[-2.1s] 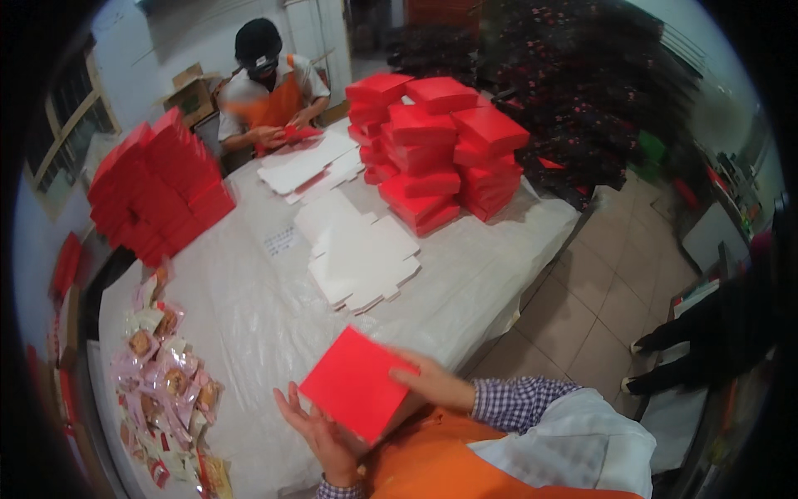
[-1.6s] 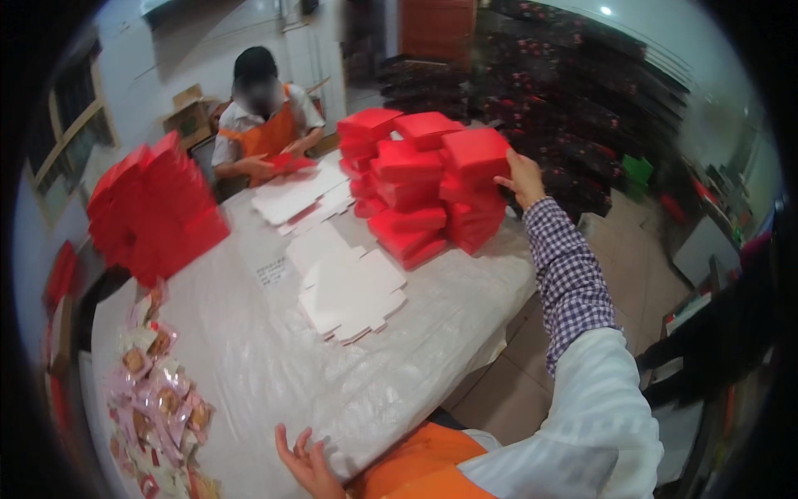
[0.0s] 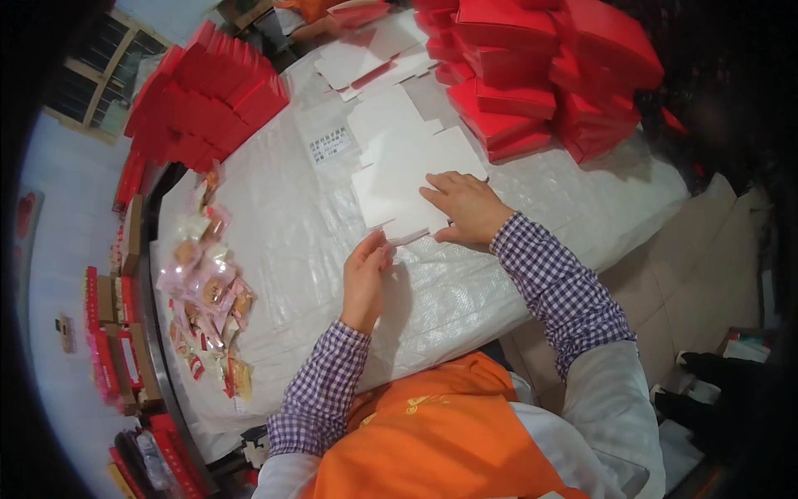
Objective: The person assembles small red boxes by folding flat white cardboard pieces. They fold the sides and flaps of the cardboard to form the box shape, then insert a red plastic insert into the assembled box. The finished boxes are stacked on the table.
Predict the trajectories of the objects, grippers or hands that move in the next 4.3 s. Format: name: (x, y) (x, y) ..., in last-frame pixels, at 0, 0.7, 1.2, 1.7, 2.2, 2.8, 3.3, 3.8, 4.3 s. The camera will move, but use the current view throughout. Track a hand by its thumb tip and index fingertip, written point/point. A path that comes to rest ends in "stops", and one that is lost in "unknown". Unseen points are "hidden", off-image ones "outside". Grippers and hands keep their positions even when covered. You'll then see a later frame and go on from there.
left hand: (380, 247)/(382, 233) (364, 228)/(374, 225) (364, 227)/(375, 225) (370, 229)/(379, 226) (359, 226)/(374, 222) (377, 219)/(391, 214) (388, 221)/(397, 209) (380, 223)/(392, 214) (367, 221)/(388, 223)

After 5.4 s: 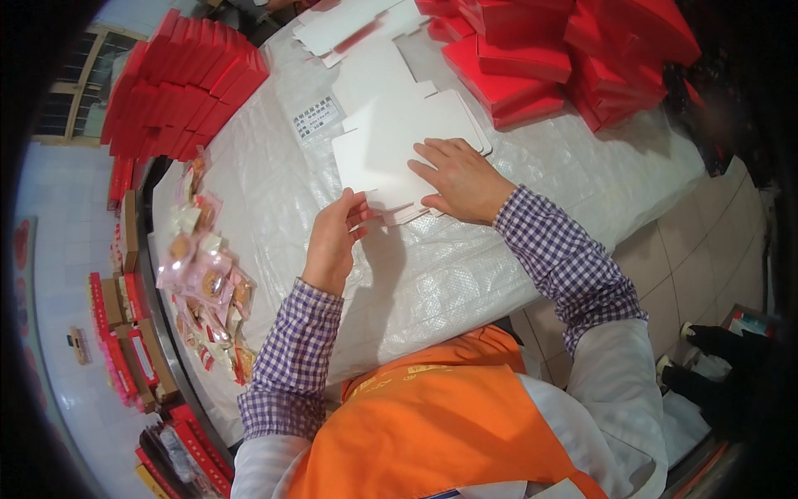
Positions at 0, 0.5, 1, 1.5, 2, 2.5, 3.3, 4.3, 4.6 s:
flat white cardboard box blank with red underside: (397, 133) (397, 128) (328, 197) (332, 291) (336, 288) (335, 288) (334, 277) (324, 272) (327, 278)
left hand: (346, 190)/(367, 197) (367, 180)/(382, 180) (311, 262)/(322, 243) (342, 368)/(333, 360) (359, 352)/(352, 333) (351, 346)/(349, 335) (361, 325)/(341, 317) (351, 324)/(339, 304) (359, 341)/(353, 328)
right hand: (427, 197)/(416, 161) (427, 203)/(416, 161) (382, 249)/(358, 235) (387, 333)/(367, 326) (391, 336)/(372, 328) (387, 336)/(376, 328) (368, 311)/(369, 303) (355, 320)/(344, 310) (366, 348)/(366, 341)

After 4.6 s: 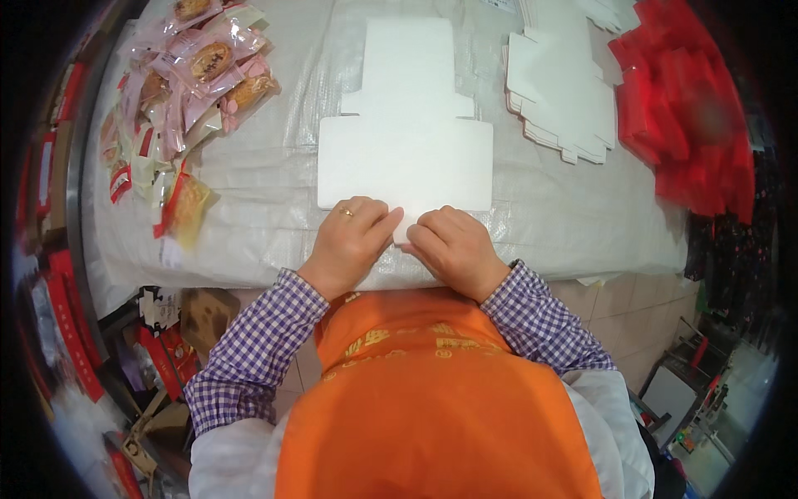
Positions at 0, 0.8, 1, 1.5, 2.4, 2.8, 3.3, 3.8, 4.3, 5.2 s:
flat white cardboard box blank with red underside: (407, 137) (406, 139) (408, 139) (407, 132) (362, 167) (354, 193) (351, 194) (360, 191) (358, 185) (364, 191)
left hand: (386, 235)/(399, 215) (392, 243)/(390, 237) (391, 237)/(386, 230) (399, 242)/(396, 229) (293, 256)/(296, 245) (311, 285)/(317, 272) (314, 285)/(317, 268) (306, 268)/(313, 248) (312, 266)/(322, 243) (324, 272)/(332, 257)
right hand: (408, 248)/(419, 240) (404, 243)/(418, 234) (399, 237)/(420, 230) (411, 244)/(423, 232) (417, 222)/(393, 205) (391, 263)/(365, 240) (386, 269)/(371, 252) (375, 264)/(354, 244) (378, 257)/(368, 243) (401, 257)/(383, 238)

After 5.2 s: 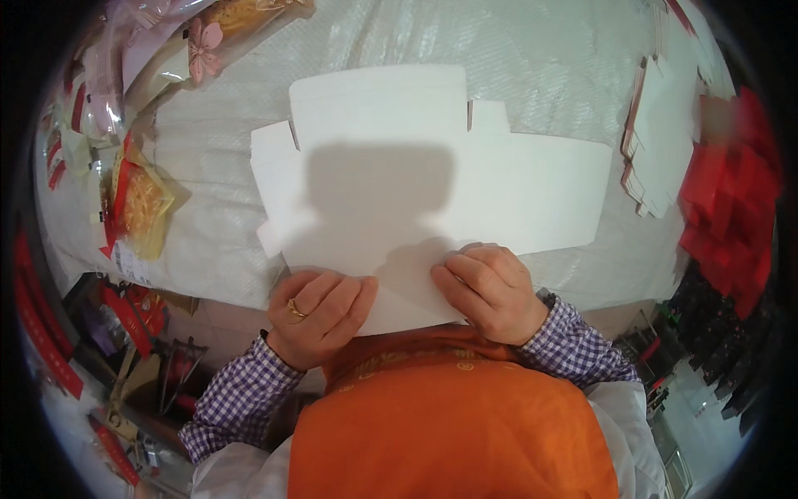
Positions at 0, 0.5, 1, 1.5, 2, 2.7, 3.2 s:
flat white cardboard box blank with red underside: (418, 191) (416, 181) (423, 180) (429, 177) (439, 187) (436, 179) (425, 167)
left hand: (352, 298)/(367, 283) (370, 274)/(342, 235) (373, 254)/(343, 217) (365, 249)/(347, 232) (370, 289)/(387, 271) (384, 284)/(384, 280) (387, 280)/(383, 275)
right hand: (454, 290)/(441, 271) (428, 266)/(446, 234) (418, 242)/(429, 191) (411, 248)/(418, 228) (430, 289)/(430, 285) (420, 291)/(435, 279) (435, 280)/(442, 273)

